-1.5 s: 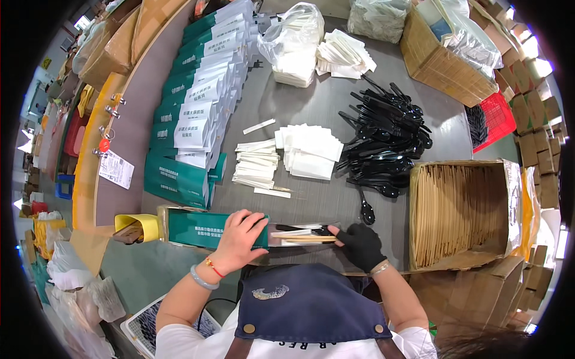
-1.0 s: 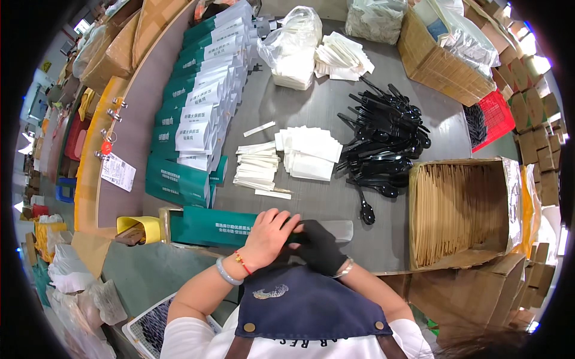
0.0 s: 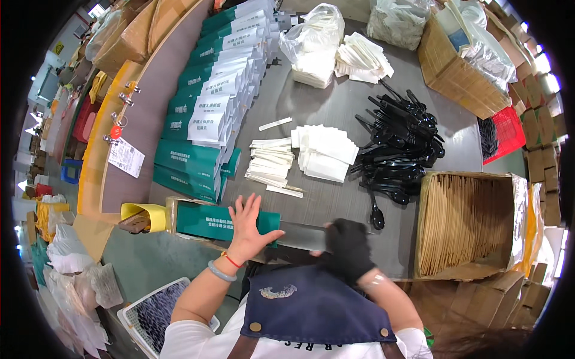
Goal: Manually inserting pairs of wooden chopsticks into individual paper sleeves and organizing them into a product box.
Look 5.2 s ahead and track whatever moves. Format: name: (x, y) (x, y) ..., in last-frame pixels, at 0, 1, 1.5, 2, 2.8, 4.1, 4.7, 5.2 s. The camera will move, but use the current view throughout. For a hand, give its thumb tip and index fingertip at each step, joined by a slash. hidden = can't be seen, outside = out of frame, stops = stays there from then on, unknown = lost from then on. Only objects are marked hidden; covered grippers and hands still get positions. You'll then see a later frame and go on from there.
clear plastic guide scoop: (304, 237) (323, 230) (323, 230) (323, 230) (323, 230) (323, 230) (314, 230) (322, 223)
green paper sleeve: (226, 223) (232, 224) (232, 224) (232, 224) (229, 225) (249, 226) (249, 223) (187, 153)
pair of wooden chopsticks: hidden hidden (366, 192) (393, 212) (309, 224) (322, 233) hidden hidden
black plastic spoon: (376, 212) (376, 212) (383, 209) (383, 218) (328, 222) (310, 221) hidden hidden
folded white napkin: hidden (327, 157) (330, 160) (324, 220) (311, 235) hidden hidden hidden
left hand: (280, 234)/(259, 198) (317, 163)/(317, 160) (317, 168)/(320, 163) (309, 217)/(308, 214) (291, 250)/(299, 242) (297, 244)/(307, 215) (295, 240)/(309, 225) (262, 214)/(250, 186)
right hand: (313, 253)/(324, 228) (448, 243)/(448, 245) (371, 220)/(380, 214) (396, 233)/(397, 233) (334, 231)/(336, 222) (332, 233)/(335, 228) (314, 244)/(325, 219) (348, 245)/(360, 219)

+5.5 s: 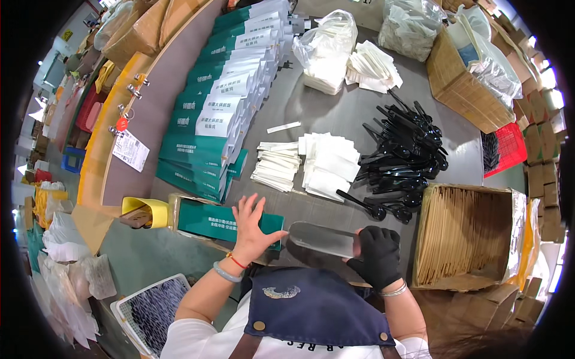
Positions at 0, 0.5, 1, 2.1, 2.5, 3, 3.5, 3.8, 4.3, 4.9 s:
clear plastic guide scoop: (323, 240) (316, 239) (316, 239) (316, 239) (316, 239) (321, 237) (329, 233) (309, 240) (324, 236) (324, 236)
green paper sleeve: (228, 224) (234, 227) (234, 227) (229, 226) (250, 228) (252, 226) (192, 154) stops
pair of wooden chopsticks: hidden hidden hidden (318, 226) (309, 238) hidden hidden hidden hidden hidden
black plastic spoon: (363, 206) (363, 206) (363, 206) (325, 234) (314, 229) hidden hidden hidden hidden hidden
folded white napkin: hidden hidden (330, 183) (313, 241) hidden hidden hidden hidden hidden hidden
left hand: (284, 234)/(261, 199) (277, 180)/(277, 173) (315, 188)/(319, 180) (282, 259)/(294, 238) (296, 252)/(304, 224) (295, 248)/(314, 233) (282, 233)/(264, 200) (284, 235)/(263, 200) (275, 181)/(276, 177) (309, 188)/(312, 182)
right hand: (346, 258)/(358, 233) (382, 233)/(393, 216) (445, 254)/(450, 253) (344, 242)/(344, 232) (316, 250)/(317, 240) (322, 251)/(333, 226) (344, 255)/(359, 231) (317, 256)/(328, 231) (436, 243)/(445, 241) (450, 252)/(452, 252)

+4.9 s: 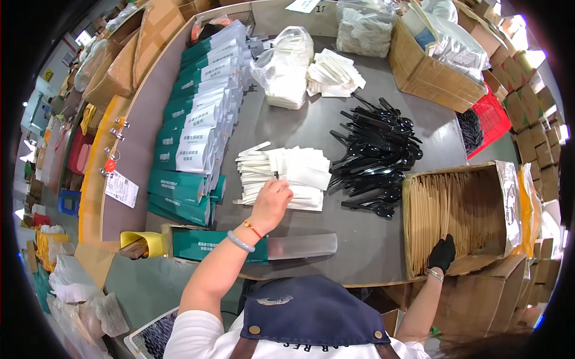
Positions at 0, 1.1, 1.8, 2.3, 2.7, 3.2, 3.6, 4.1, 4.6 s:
clear plastic guide scoop: (302, 245) (302, 245) (302, 245) (302, 245) (302, 245) (302, 245) (302, 245) (298, 231) (296, 244)
green paper sleeve: (218, 246) (218, 246) (219, 245) (219, 244) (219, 243) (220, 245) (236, 244) (210, 212) (174, 184)
pair of wooden chopsticks: (445, 215) (353, 192) (300, 241) (316, 238) (310, 241) (305, 244) (302, 245) hidden hidden
black plastic spoon: (370, 208) (365, 203) (310, 240) (312, 255) (311, 236) (306, 234) (294, 235) hidden hidden
folded white napkin: (304, 194) (299, 202) (291, 247) (299, 244) (300, 244) (299, 239) hidden hidden hidden
left hand: (287, 201)/(289, 196) (291, 218)/(288, 211) (266, 267)/(266, 239) (265, 264)/(263, 233) (265, 264)/(263, 233) (268, 263)/(265, 233) (283, 258)/(286, 229) (246, 234)/(256, 223) (273, 251)/(247, 221)
right hand: (444, 237)/(446, 237) (373, 215)/(374, 209) (332, 250)/(324, 237) (346, 245)/(337, 235) (329, 245)/(330, 234) (332, 243)/(322, 232) (313, 247)/(313, 240) (329, 248)/(337, 224) (327, 262)/(333, 236)

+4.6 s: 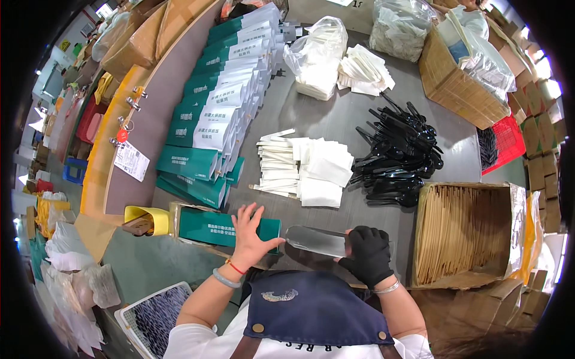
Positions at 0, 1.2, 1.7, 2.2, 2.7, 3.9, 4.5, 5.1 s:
clear plastic guide scoop: (318, 241) (349, 247) (349, 247) (349, 247) (349, 247) (349, 247) (335, 228) (297, 239)
green paper sleeve: (227, 230) (232, 230) (232, 230) (232, 230) (228, 231) (249, 230) (192, 155) (190, 153)
pair of wooden chopsticks: hidden (455, 232) (409, 218) (365, 191) (368, 195) hidden hidden hidden
folded white napkin: hidden (320, 194) (320, 194) (321, 196) (317, 241) hidden hidden hidden
left hand: (284, 242)/(261, 208) (271, 195)/(270, 190) (268, 190)/(265, 188) (307, 208)/(307, 197) (297, 253)/(304, 239) (297, 249)/(310, 224) (242, 193)/(245, 176) (279, 236)/(262, 206)
right hand: (338, 260)/(348, 235) (448, 252)/(450, 252) (391, 235)/(392, 235) (383, 210)/(386, 204) (381, 214)/(384, 207) (312, 251)/(316, 239) (351, 248)/(363, 224) (304, 256)/(312, 230)

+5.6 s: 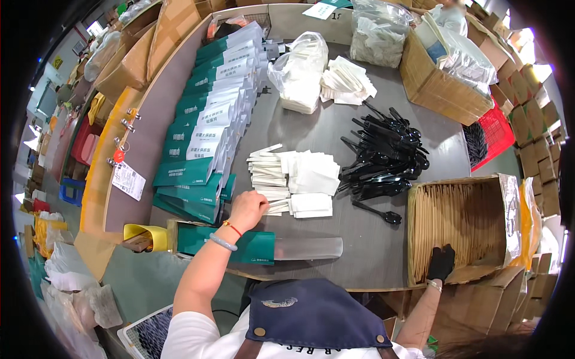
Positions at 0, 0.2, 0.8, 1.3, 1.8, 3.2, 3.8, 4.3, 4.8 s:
clear plastic guide scoop: (307, 248) (307, 248) (307, 248) (307, 248) (307, 248) (326, 222) (341, 218) (333, 218) (319, 242)
green paper sleeve: (229, 244) (229, 244) (229, 244) (229, 244) (226, 245) (196, 201) (198, 134) hidden hidden
pile of green and white sleeves: (212, 115) (212, 115) (212, 115) (212, 115) (212, 115) (212, 115) (217, 80) (218, 80) (221, 101)
pair of wooden chopsticks: hidden hidden (403, 225) (349, 203) (284, 244) hidden hidden hidden hidden
folded white napkin: (311, 205) (311, 205) (311, 203) (305, 246) (303, 253) hidden hidden hidden hidden
left hand: (266, 207)/(264, 206) (263, 205)/(261, 205) (295, 208)/(293, 197) (294, 249)/(294, 239) (283, 267)/(288, 256) (225, 224)/(234, 201) (238, 147)/(221, 106) (231, 152)/(219, 113) (277, 247)/(258, 219)
right hand: (436, 246)/(443, 244) (438, 246)/(442, 246) (395, 235)/(392, 235) (372, 222)/(375, 216) (322, 248)/(320, 241) (342, 246)/(354, 223) (354, 243)/(369, 222) (350, 243)/(362, 224) (339, 260)/(347, 234)

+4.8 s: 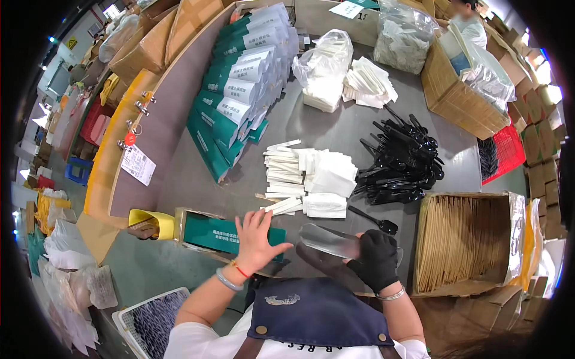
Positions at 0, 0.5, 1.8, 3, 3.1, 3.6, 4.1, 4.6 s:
clear plastic guide scoop: (330, 241) (304, 248) (316, 249) (316, 249) (316, 249) (318, 247) (326, 241) (296, 247)
green paper sleeve: (232, 237) (237, 234) (233, 236) (236, 236) (250, 239) (253, 238) (201, 170) (201, 170)
pair of wooden chopsticks: hidden hidden (372, 195) (312, 254) (309, 254) hidden hidden hidden
black plastic spoon: (376, 221) (376, 221) (391, 219) (316, 244) (315, 244) hidden hidden hidden
folded white napkin: (325, 205) (325, 205) (327, 205) (302, 250) hidden hidden hidden hidden
left hand: (287, 243)/(270, 213) (290, 246)/(271, 213) (310, 216)/(312, 206) (282, 264)/(287, 235) (293, 265)/(302, 236) (295, 255)/(314, 239) (279, 241)/(266, 212) (285, 243)/(267, 212)
right hand: (348, 262)/(360, 237) (309, 264)/(316, 239) (383, 227)/(387, 223) (339, 263)/(335, 246) (317, 261)/(315, 246) (316, 261)/(327, 238) (346, 263)/(358, 239) (302, 263)/(308, 238)

